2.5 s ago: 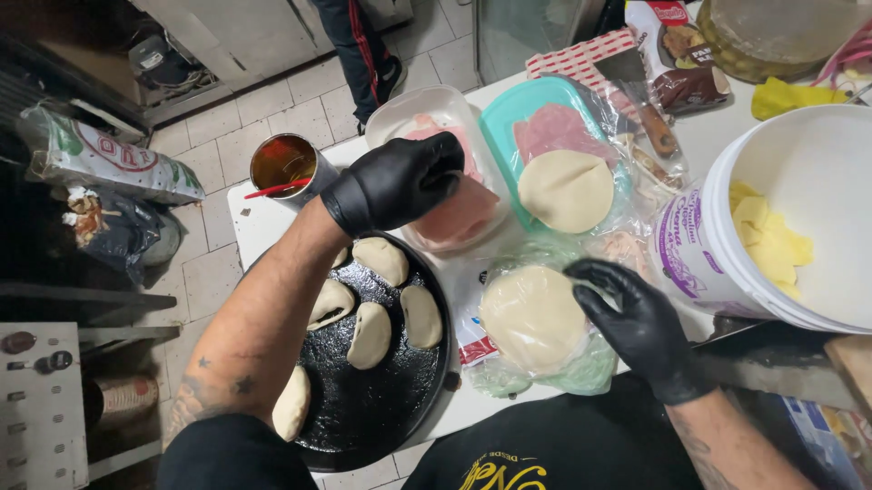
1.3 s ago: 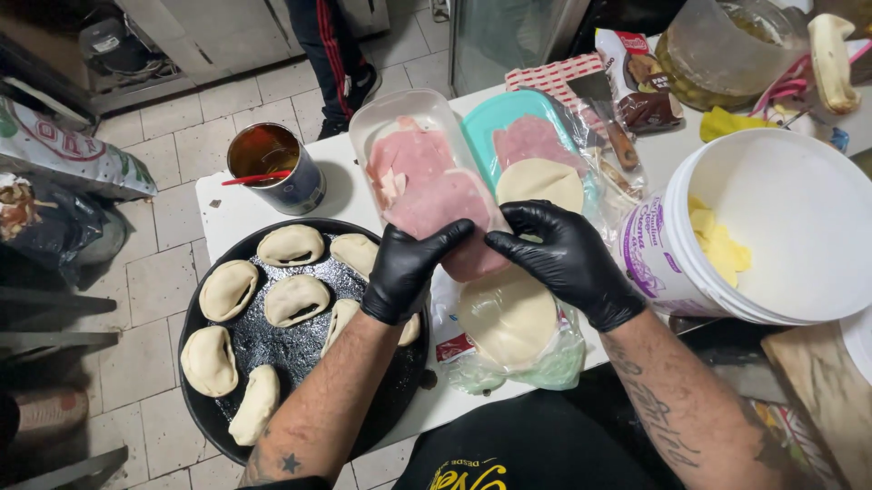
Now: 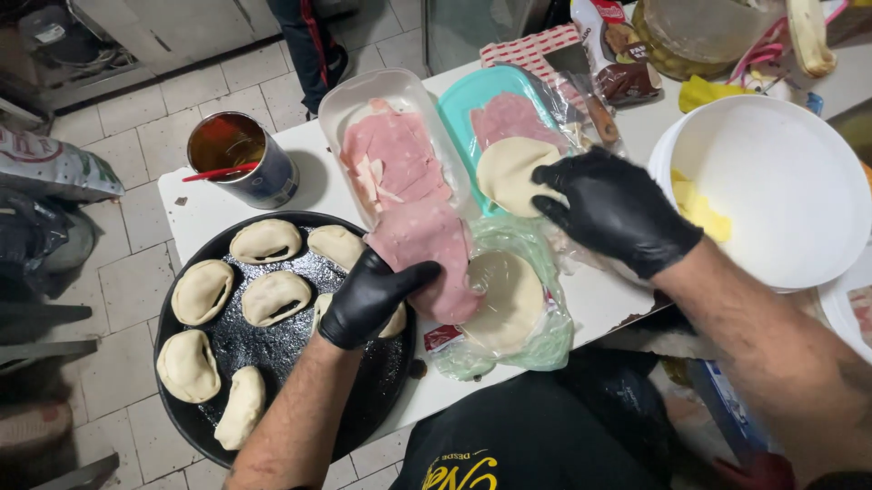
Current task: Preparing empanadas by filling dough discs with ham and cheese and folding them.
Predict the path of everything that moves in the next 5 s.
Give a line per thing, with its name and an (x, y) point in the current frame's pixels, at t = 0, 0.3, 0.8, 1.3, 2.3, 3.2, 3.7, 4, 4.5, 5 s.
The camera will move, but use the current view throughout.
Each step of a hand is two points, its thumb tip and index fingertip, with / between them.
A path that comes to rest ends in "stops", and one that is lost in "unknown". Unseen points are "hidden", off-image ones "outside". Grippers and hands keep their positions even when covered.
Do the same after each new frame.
pink ham slice: (429, 252) (441, 262) (485, 218) (470, 239) (445, 247) (306, 259) (495, 340) (496, 298) stops
torn piece of ham: hidden hidden hidden hidden hidden (480, 164) (519, 125) stops
left hand: (431, 271)/(434, 233) (448, 271)/(451, 231) (465, 254)/(469, 241) (455, 249)/(458, 240) (412, 254)/(410, 237) (280, 275)/(272, 259) (467, 338)/(470, 323) (399, 210)/(382, 159) (391, 120)/(388, 113) (376, 203)/(369, 165)
right hand: (551, 205)/(550, 189) (492, 258)/(479, 242) (483, 248)/(471, 237) (508, 242)/(503, 227) (516, 251)/(503, 242) (483, 172)/(471, 149) (536, 331)/(519, 306) (521, 276)/(526, 242) (547, 318)/(544, 295) (541, 333)/(536, 311)

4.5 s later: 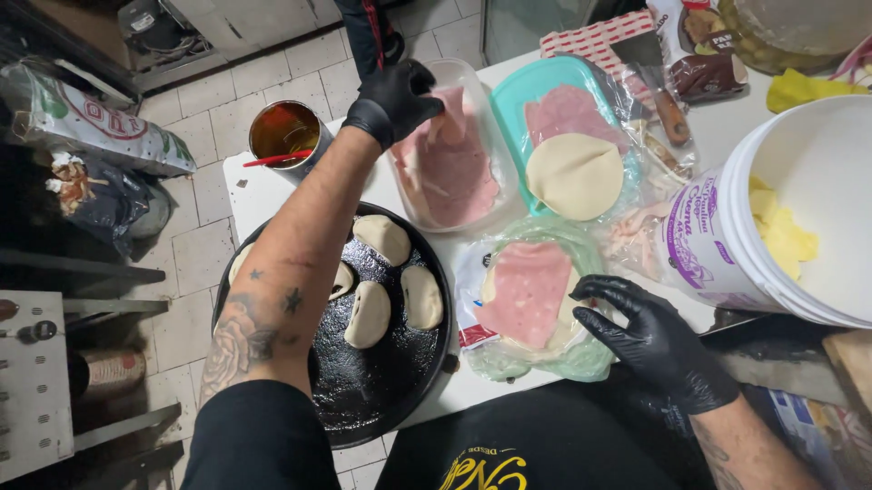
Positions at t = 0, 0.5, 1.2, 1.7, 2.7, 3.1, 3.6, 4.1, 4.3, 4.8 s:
pale ham trimmings: hidden hidden hidden hidden (409, 175) (427, 185) (600, 251) (653, 222) (643, 227) (643, 227)
left hand: (431, 107)/(428, 99) (413, 192)/(407, 152) (407, 101)/(398, 106) (400, 139)/(395, 128) (403, 146)/(408, 148) (418, 168)/(420, 167) (579, 243)/(583, 235) (631, 208)/(637, 204) (595, 233)/(635, 218) (403, 178)/(400, 173)
right hand: (582, 320)/(581, 295) (575, 335)/(571, 312) (574, 355)/(571, 330) (575, 357)/(570, 329) (577, 358)/(570, 332) (573, 355)/(568, 332) (592, 303)/(639, 240) (613, 347)/(641, 306) (609, 344)/(626, 307) (596, 359)/(597, 326)

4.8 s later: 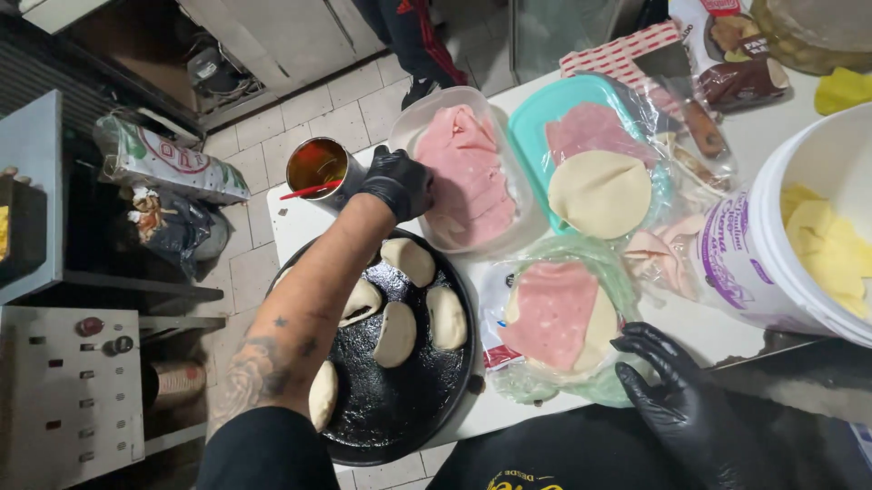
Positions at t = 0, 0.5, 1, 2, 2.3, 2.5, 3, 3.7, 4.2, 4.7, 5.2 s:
handful of yellow cheese slices: hidden hidden hidden hidden hidden hidden hidden (728, 194) (840, 177) outside outside
left hand: (426, 196)/(423, 191) (441, 205)/(441, 197) (453, 213)/(444, 199) (620, 202)/(635, 183) (574, 293)/(581, 261) (686, 307)/(715, 252) (844, 286)/(852, 251) (847, 291)/(851, 249) outside outside outside
right hand: (623, 375)/(624, 340) (631, 380)/(628, 348) (629, 379)/(628, 347) (638, 374)/(638, 345) (720, 365)/(730, 325) outside (732, 213)/(740, 196) (715, 230)/(748, 209) outside/(855, 162) outside outside

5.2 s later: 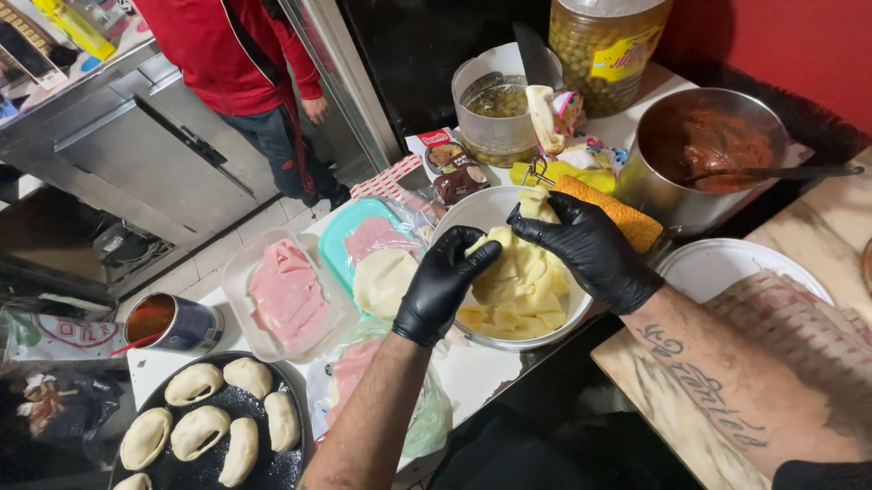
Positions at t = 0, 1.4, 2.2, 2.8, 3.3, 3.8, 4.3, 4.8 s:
handful of yellow cheese slices: (510, 238) (527, 229) (456, 241) (448, 237) (456, 243) (464, 250) (447, 235) (449, 232)
left hand: (495, 249)/(490, 243) (495, 212)/(516, 201) (469, 209)/(473, 242) (471, 223)/(477, 228) (454, 207)/(469, 241) (450, 215)/(483, 214) (477, 215)/(470, 235) (473, 213)/(473, 244)
right hand: (523, 226)/(516, 203) (511, 250)/(518, 190) (528, 223)/(509, 215) (493, 255)/(496, 254) (496, 256)/(499, 255) (497, 262)/(473, 253) (515, 259)/(513, 254) (497, 258)/(497, 253)

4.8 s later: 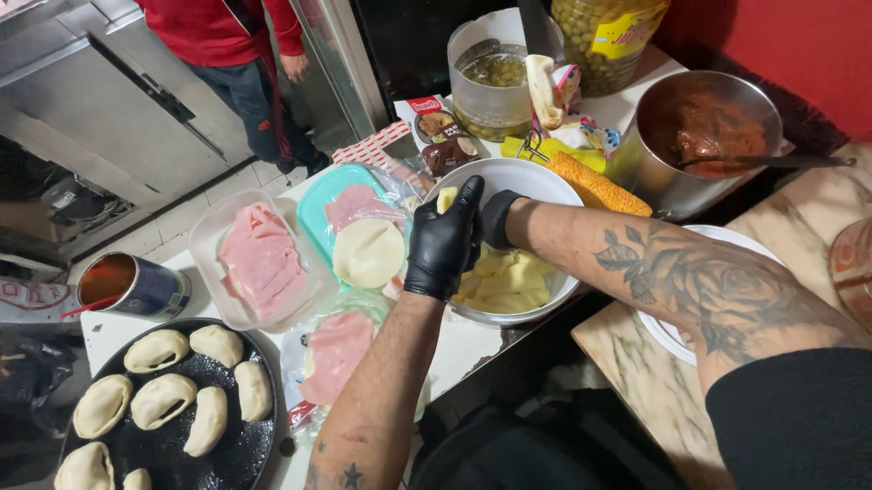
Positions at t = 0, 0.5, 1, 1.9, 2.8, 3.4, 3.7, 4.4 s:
handful of yellow cheese slices: (448, 201) (430, 206) (467, 220) (463, 206) (486, 205) (448, 217) (455, 241) (285, 367)
left hand: (474, 183)/(472, 215) (461, 188)/(452, 200) (466, 179)/(483, 190) (493, 206)/(491, 197) (510, 214)/(509, 216) (474, 192)/(483, 217) (417, 184)/(474, 229) (272, 326)/(281, 368)
right hand: (488, 234)/(488, 230) (504, 237)/(499, 233) (497, 228)/(495, 208) (504, 228)/(499, 205) (519, 234)/(520, 213) (529, 231)/(520, 195) (480, 276)/(484, 201) (340, 389)/(303, 343)

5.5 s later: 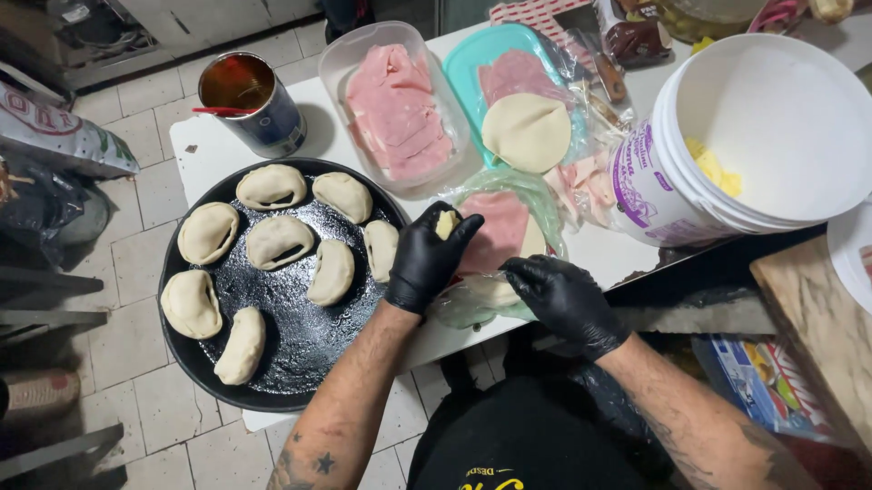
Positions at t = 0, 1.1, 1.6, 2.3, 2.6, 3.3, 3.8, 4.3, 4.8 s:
handful of yellow cheese slices: (447, 225) (459, 264) (466, 231) (504, 250) (499, 251) hidden hidden (470, 209) (481, 229)
left hand: (479, 223)/(460, 225) (463, 273)/(457, 263) (467, 261)/(463, 219) (488, 271)/(503, 234) (495, 271)/(504, 235) (493, 252)/(491, 227) (488, 223)/(480, 190) (478, 229)/(488, 221) (504, 247)/(491, 222)
right hand: (515, 282)/(509, 269) (502, 301)/(503, 272) (502, 291)/(498, 276) (512, 272)/(517, 257) (513, 264)/(520, 240) (503, 263)/(505, 233) (498, 239)/(503, 206) (502, 235)/(508, 202) (503, 266)/(502, 221)

